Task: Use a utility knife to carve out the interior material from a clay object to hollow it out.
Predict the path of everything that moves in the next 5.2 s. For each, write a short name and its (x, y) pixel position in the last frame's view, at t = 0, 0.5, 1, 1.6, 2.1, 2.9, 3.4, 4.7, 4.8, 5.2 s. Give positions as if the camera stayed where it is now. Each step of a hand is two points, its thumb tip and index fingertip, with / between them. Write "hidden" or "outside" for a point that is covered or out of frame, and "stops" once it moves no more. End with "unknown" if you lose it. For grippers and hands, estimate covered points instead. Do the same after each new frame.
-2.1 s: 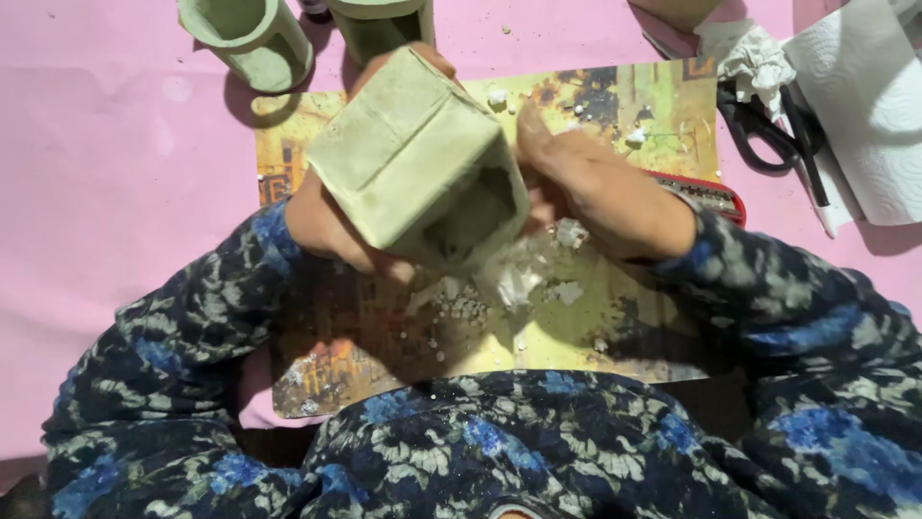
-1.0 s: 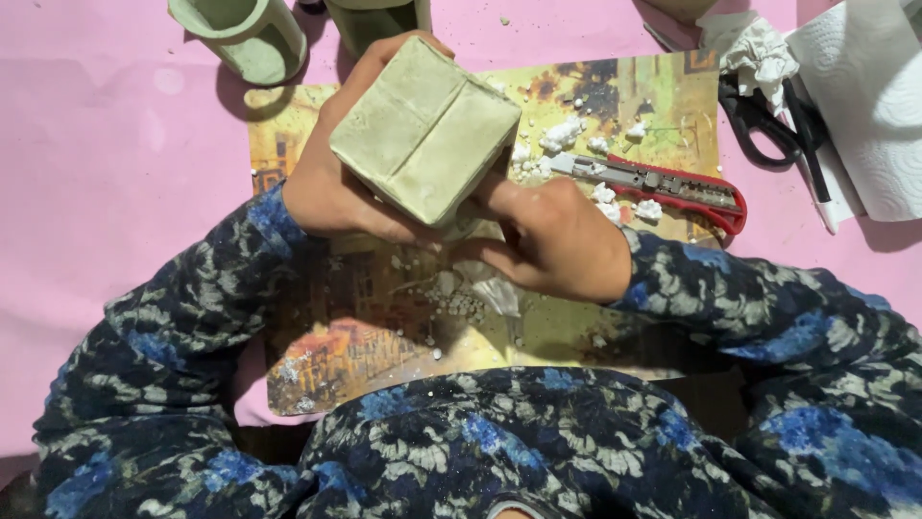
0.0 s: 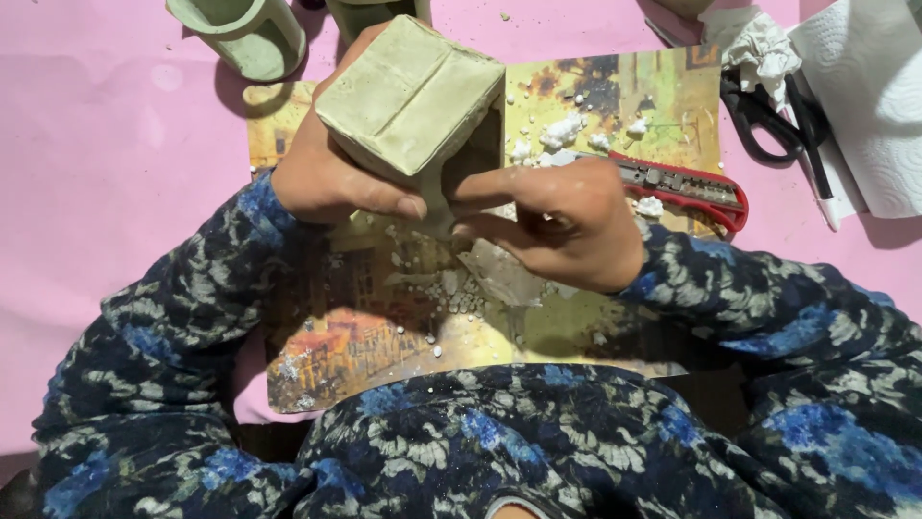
hollow pale green clay block: (415, 118) (406, 156) (427, 163) (456, 197) (409, 143) (419, 164) (419, 174) (403, 167) (407, 169) (414, 169)
wad of clear tape with white foam: (501, 271) (501, 271) (501, 271) (510, 287) (522, 182) stops
left hand: (416, 215)/(410, 41) (314, 152)/(433, 83) (358, 178)/(455, 77) (463, 196)/(464, 98) (405, 245)/(419, 39) (363, 212)/(444, 85) (330, 184)/(456, 89) (313, 198)/(438, 79) (316, 194)/(440, 84) (338, 162)/(448, 79)
right hand: (466, 235)/(464, 192) (603, 141)/(557, 20) (581, 209)/(537, 26) (507, 285)/(510, 249) (549, 190)/(507, 166) (465, 267)/(454, 231) (529, 216)/(506, 207) (511, 264)/(478, 245) (529, 240)/(498, 208) (517, 213)/(494, 192)

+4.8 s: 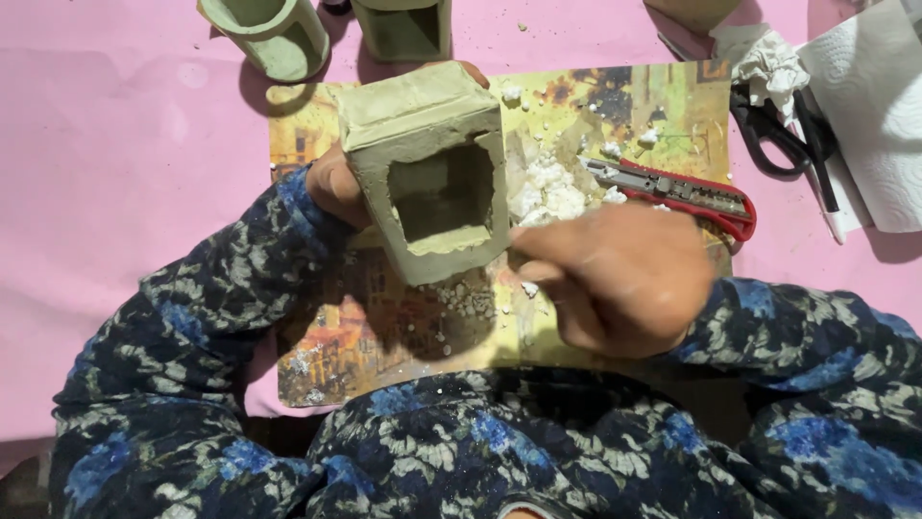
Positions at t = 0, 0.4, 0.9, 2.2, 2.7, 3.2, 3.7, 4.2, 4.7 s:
hollow pale green clay block: (428, 172) (434, 171) (446, 153) (395, 117) (395, 131) (429, 161) (425, 167) (423, 169) (413, 181)
left hand: (340, 193)/(462, 89) (362, 162)/(469, 84) (410, 198)/(461, 72) (351, 151)/(380, 57) (354, 171)/(393, 48) (397, 207)/(434, 89) (381, 212)/(441, 96) (380, 203)/(435, 98) (377, 237)/(418, 108)
right hand: (548, 246)/(520, 213) (537, 219)/(517, 197) (499, 264)/(468, 196) (466, 325)/(432, 274) (586, 324)/(525, 290) (436, 367)/(391, 359) (453, 354)/(409, 337) (440, 292)/(430, 278) (482, 279)/(446, 256)

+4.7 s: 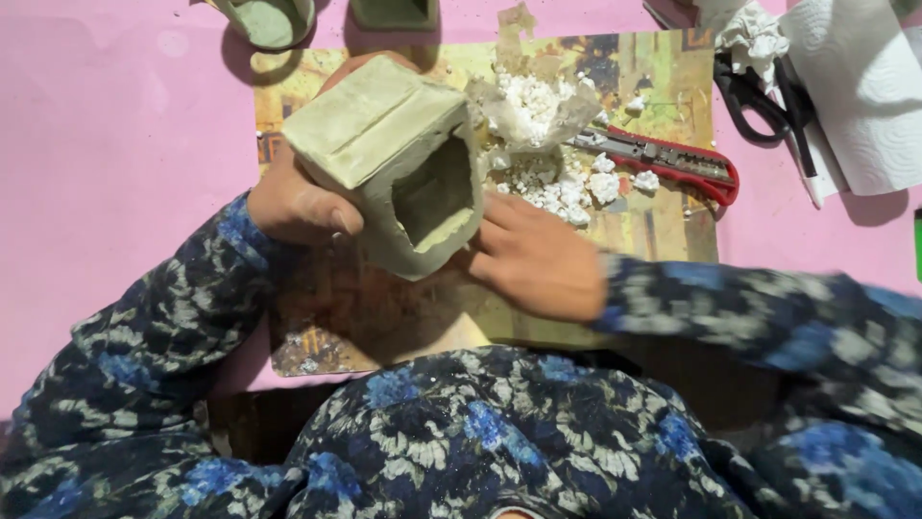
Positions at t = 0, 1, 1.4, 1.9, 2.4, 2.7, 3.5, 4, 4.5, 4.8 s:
hollow pale green clay block: (392, 163) (390, 187) (390, 179) (393, 187) stops
red utility knife: (660, 159) (622, 175) (453, 193) (432, 190) (431, 197) (427, 203) (430, 203) (429, 209) (427, 223) (425, 205)
left hand: (351, 233)/(395, 75) (397, 288)/(428, 102) (400, 223)/(409, 113) (398, 226)/(412, 117) (399, 231)/(416, 120) (395, 232)/(414, 116) (401, 237)/(418, 116) (399, 240)/(419, 120) (399, 244)/(421, 120) (399, 237)/(418, 118)
right hand: (474, 267)/(434, 243) (643, 192)/(649, 155) (464, 201)/(493, 199) (438, 195)/(471, 210) (447, 199)/(476, 211) (449, 206)/(478, 224) (446, 204)/(481, 223) (442, 200)/(480, 219) (452, 220)/(491, 238) (452, 202)/(488, 218)

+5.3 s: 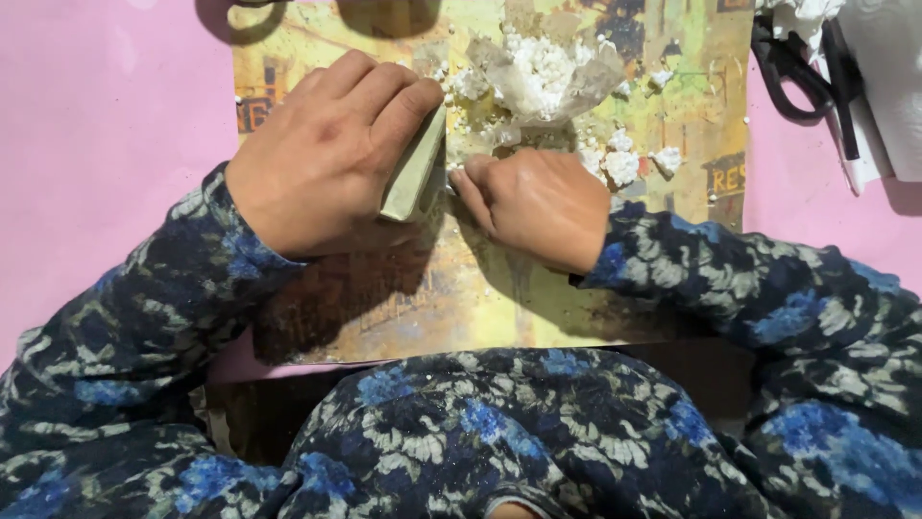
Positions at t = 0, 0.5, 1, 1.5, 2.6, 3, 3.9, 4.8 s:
red utility knife: (448, 183) (447, 186) (449, 180) (451, 193) (448, 184) (449, 183) (455, 175) (449, 209)
right hand: (456, 182)/(493, 196) (456, 183)/(495, 200) (456, 171)/(497, 191) (459, 194)/(496, 205) (453, 185)/(490, 200) (455, 176)/(496, 193) (464, 175)/(500, 192) (463, 208)/(500, 224)

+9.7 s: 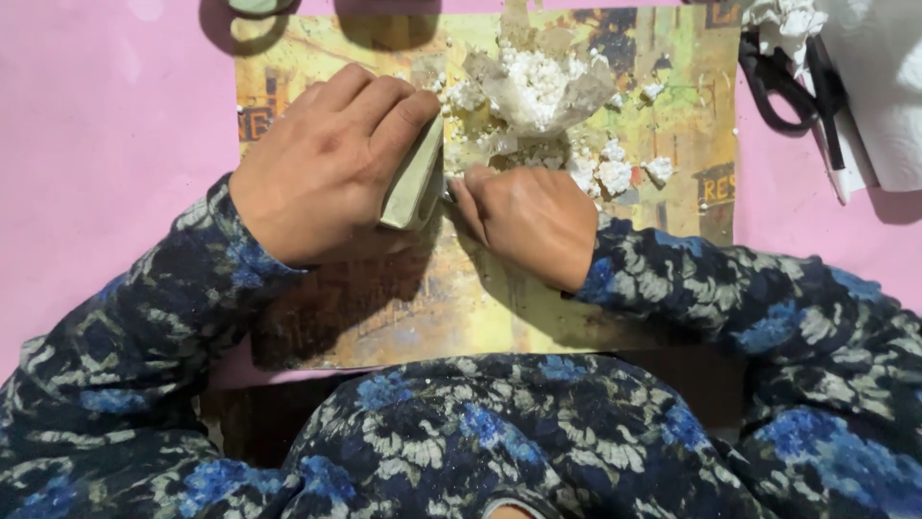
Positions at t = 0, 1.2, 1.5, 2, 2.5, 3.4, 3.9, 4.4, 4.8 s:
hollow pale green clay block: (411, 176) (422, 239) (425, 225) (402, 197) (398, 225) (385, 190) (385, 195) (384, 212) (388, 215)
red utility knife: (447, 189) (635, 184) (646, 165) (637, 150) (610, 152) (517, 133) (595, 141) (613, 140) (617, 146)
left hand: (409, 226)/(431, 97) (414, 240)/(483, 217) (415, 295)/(429, 131) (337, 170)/(414, 153) (324, 221)/(453, 140) (320, 136)/(397, 113) (346, 187)/(394, 90) (368, 244)/(413, 111) (374, 267)/(430, 151)
right hand: (450, 194)/(487, 210) (515, 181)/(550, 172) (509, 160)/(570, 187) (507, 179)/(594, 165) (528, 132)/(573, 141) (524, 155)/(530, 130) (514, 166)/(543, 160) (500, 193)/(534, 168) (500, 194)/(553, 174)

